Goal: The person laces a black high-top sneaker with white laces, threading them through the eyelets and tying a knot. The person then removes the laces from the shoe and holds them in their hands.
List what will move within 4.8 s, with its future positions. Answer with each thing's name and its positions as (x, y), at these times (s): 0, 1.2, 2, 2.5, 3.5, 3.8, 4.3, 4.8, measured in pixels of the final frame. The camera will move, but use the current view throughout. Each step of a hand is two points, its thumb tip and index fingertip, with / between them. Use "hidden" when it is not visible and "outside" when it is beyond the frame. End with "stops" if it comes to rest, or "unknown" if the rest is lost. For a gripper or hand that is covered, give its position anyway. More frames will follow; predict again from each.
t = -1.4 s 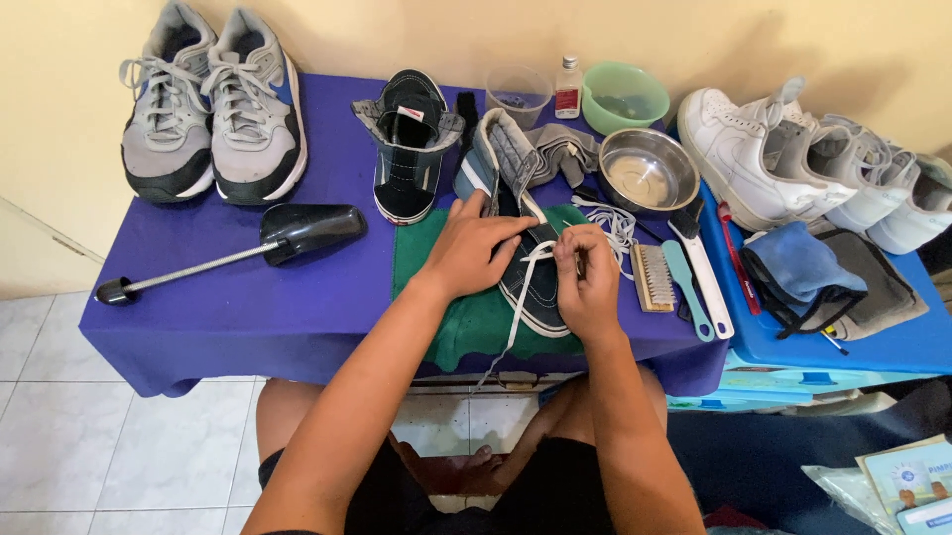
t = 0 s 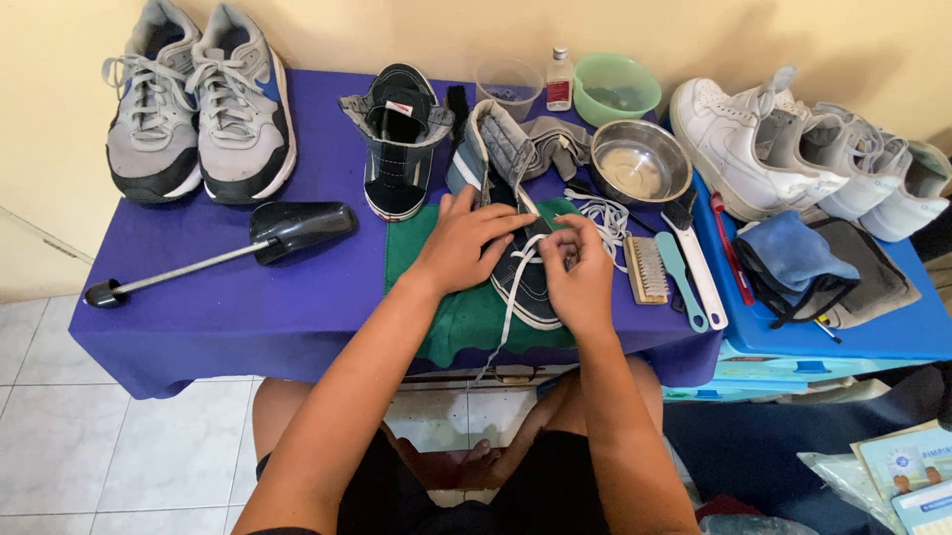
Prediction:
white shoelace: (525, 262) (529, 253) (542, 243) (534, 249) (531, 250) (547, 243) (553, 240) (534, 246)
right hand: (549, 241)/(557, 222) (545, 238)/(559, 213) (600, 212)/(606, 212) (539, 239)/(554, 212) (543, 236)/(547, 229) (596, 215)/(609, 195) (600, 209)/(599, 215) (546, 235)/(550, 230)

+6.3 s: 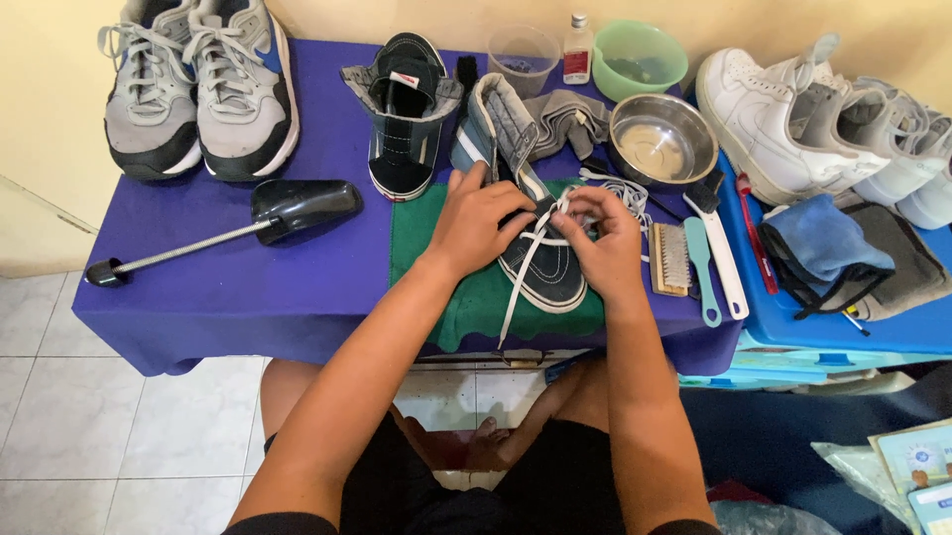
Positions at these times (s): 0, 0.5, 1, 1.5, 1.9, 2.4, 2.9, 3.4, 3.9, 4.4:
white shoelace: (547, 224) (544, 225) (561, 219) (562, 215) (572, 217) (564, 225) (551, 223) (364, 201) (465, 236) (499, 227)
left hand: (533, 212)/(528, 214) (532, 210)/(529, 213) (534, 210)/(530, 212) (534, 209)/(530, 210) (530, 206)/(529, 205) (533, 238)/(526, 237) (516, 223)/(509, 222) (186, 168)/(192, 177) (403, 238)/(410, 205) (495, 230)/(484, 234)
right hand: (550, 215)/(570, 194) (547, 218)/(563, 189) (562, 207)/(593, 174) (575, 203)/(582, 195) (598, 196)/(604, 172) (589, 201)/(592, 186) (526, 257)/(570, 194) (533, 251)/(569, 203) (537, 245)/(573, 210) (537, 247)/(567, 214)

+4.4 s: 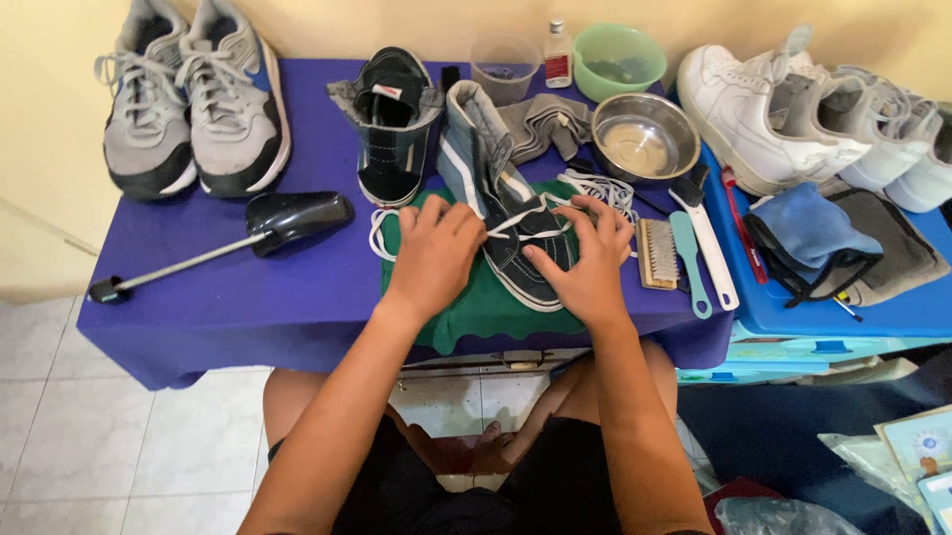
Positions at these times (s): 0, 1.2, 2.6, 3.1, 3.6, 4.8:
white shoelace: (488, 232) (445, 179) (504, 156) (439, 117) (433, 210) (531, 234)
left hand: (484, 235)/(473, 238) (430, 171)/(429, 180) (415, 170)/(425, 160) (166, 61)/(168, 49) (330, 84)/(350, 89) (527, 215)/(545, 191)
right hand: (526, 250)/(554, 216) (527, 246)/(548, 220) (652, 156)/(632, 156) (686, 180)/(692, 160) (612, 186)/(623, 159) (509, 238)/(503, 207)

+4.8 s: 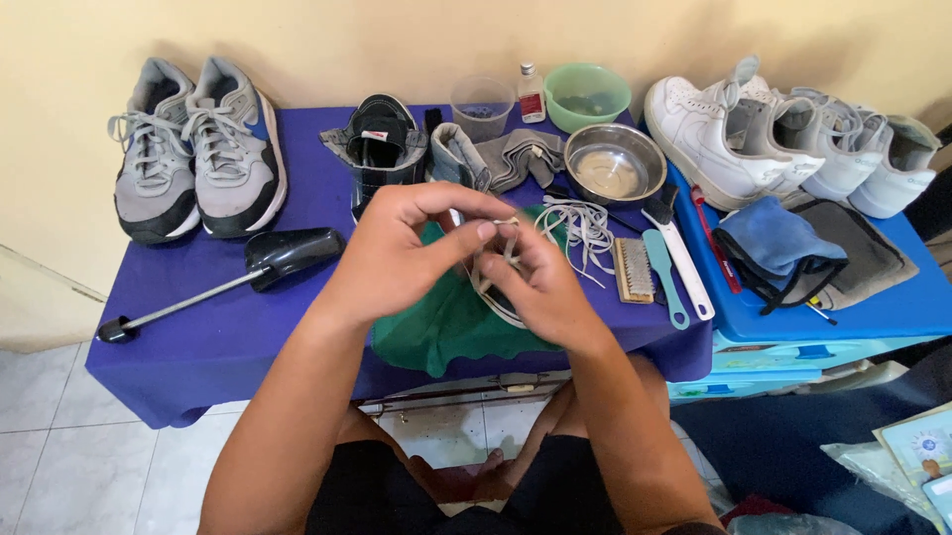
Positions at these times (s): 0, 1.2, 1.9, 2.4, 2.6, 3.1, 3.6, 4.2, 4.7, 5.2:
white shoelace: (501, 253) (418, 168) (341, 176) (389, 184) (387, 200) (396, 194) (483, 231) (498, 213) (450, 219) (425, 241)
left hand: (492, 234)/(506, 213) (130, 111)/(149, 104) (32, 184)/(17, 145) (81, 209)/(125, 139) (53, 170)/(62, 146) (92, 201)/(93, 172) (443, 211)/(447, 185) (507, 220)/(496, 214) (345, 178)/(339, 191) (474, 228)/(488, 190)
right hand: (485, 258)/(478, 230) (633, 175)/(630, 196) (614, 194)/(617, 214) (682, 173)/(679, 194) (712, 166)/(719, 190) (678, 152)/(691, 182) (562, 152)/(553, 183) (528, 185)/(527, 209) (594, 186)/(608, 211) (536, 210)/(537, 235)

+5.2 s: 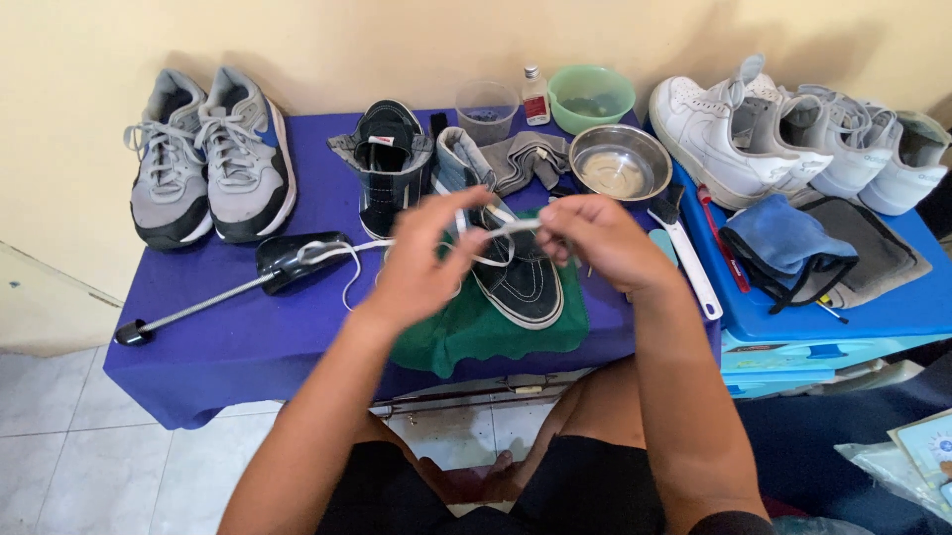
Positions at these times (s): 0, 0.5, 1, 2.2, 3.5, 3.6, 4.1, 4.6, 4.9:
white shoelace: (431, 245) (419, 269) (418, 270) (421, 272) (488, 234) (487, 233) (470, 184) (502, 207) (548, 241)
left hand: (479, 232)/(492, 195) (493, 281)/(523, 237) (517, 258)/(522, 250) (517, 249)/(520, 245) (469, 172)/(478, 196) (461, 193)/(473, 221) (456, 179)/(465, 176) (456, 215)/(412, 231) (533, 252)/(503, 174)
right hand: (540, 213)/(542, 238) (540, 223)/(538, 243) (532, 239)/(557, 242) (521, 239)/(527, 195) (474, 258)/(472, 248) (474, 246)/(471, 257) (530, 237)/(514, 246) (581, 231)/(577, 247) (575, 185)/(557, 217)

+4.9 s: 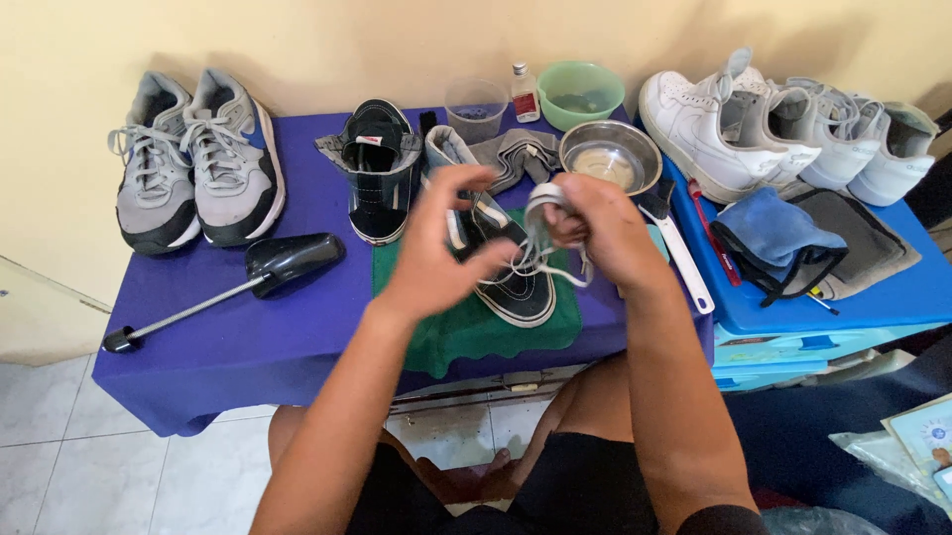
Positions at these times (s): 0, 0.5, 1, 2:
white shoelace: (538, 238) (534, 219) (488, 215) (516, 244)
left hand: (523, 249)/(491, 171) (540, 238)/(531, 262) (441, 169)/(454, 181) (530, 225)/(550, 190)
right hand: (564, 180)/(546, 213) (573, 173)/(563, 201) (525, 228)/(520, 255) (537, 223)/(516, 206)

